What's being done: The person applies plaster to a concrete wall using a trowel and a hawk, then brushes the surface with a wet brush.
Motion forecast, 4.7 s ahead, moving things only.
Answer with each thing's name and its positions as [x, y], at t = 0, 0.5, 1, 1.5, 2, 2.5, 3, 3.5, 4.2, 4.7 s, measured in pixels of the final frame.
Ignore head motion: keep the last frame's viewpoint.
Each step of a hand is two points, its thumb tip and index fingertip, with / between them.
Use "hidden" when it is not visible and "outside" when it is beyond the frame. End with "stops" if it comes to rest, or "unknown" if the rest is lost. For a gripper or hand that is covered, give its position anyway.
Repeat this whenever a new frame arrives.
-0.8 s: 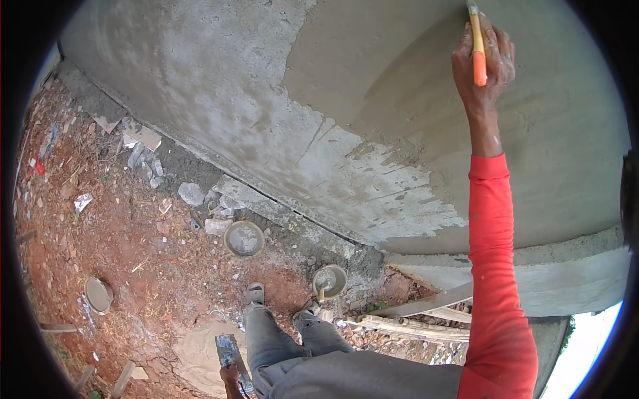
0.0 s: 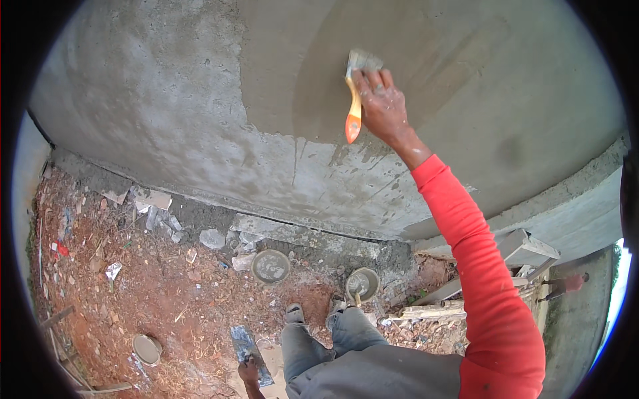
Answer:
paintbrush with orange and yellow handle: [355, 94] [528, 35] [418, 135] [428, 172] [447, 90] hidden hidden outside hidden [267, 115]
steel plastering trowel: [251, 356] [254, 371] [255, 349] [270, 350] [265, 335] [265, 354] [258, 364] [271, 340] [272, 349] [277, 363]
left hand: [251, 356]/[251, 359] [256, 366]/[256, 368] [259, 351]/[259, 349] [276, 350]/[274, 350] [276, 342]/[277, 340] [279, 358]/[279, 359] [275, 362]/[278, 362] [275, 349]/[277, 351] [282, 349]/[281, 353] [280, 360]/[280, 361]
right hand: [363, 90]/[358, 70] [512, 5]/outside [430, 136]/[422, 120] [439, 166]/[429, 153] [456, 91]/[450, 74] unknown

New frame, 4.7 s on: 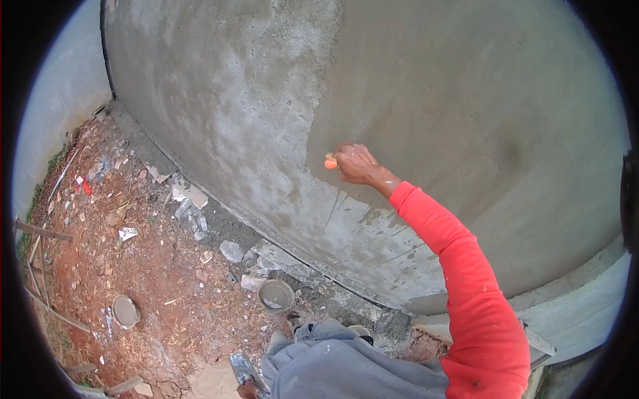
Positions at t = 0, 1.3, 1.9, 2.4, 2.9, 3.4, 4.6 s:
paintbrush with orange and yellow handle: [330, 161] [325, 155] [390, 159] [444, 178] [577, 155] [368, 337] [302, 319]
steel plastering trowel: [247, 374] outside [227, 347] [231, 350] [224, 359] [217, 368] [238, 348]
left hand: [251, 373]/[249, 374] outside [238, 365]/[234, 360] [235, 346]/[229, 343] [234, 343]/[228, 340] [211, 368]/[214, 375] [242, 341]/[236, 348]
right hand: [354, 155]/[348, 149] [349, 154]/[342, 148] [409, 154]/[404, 146] [452, 184]/[452, 165] [567, 151]/[571, 139] [364, 337]/[370, 335] outside

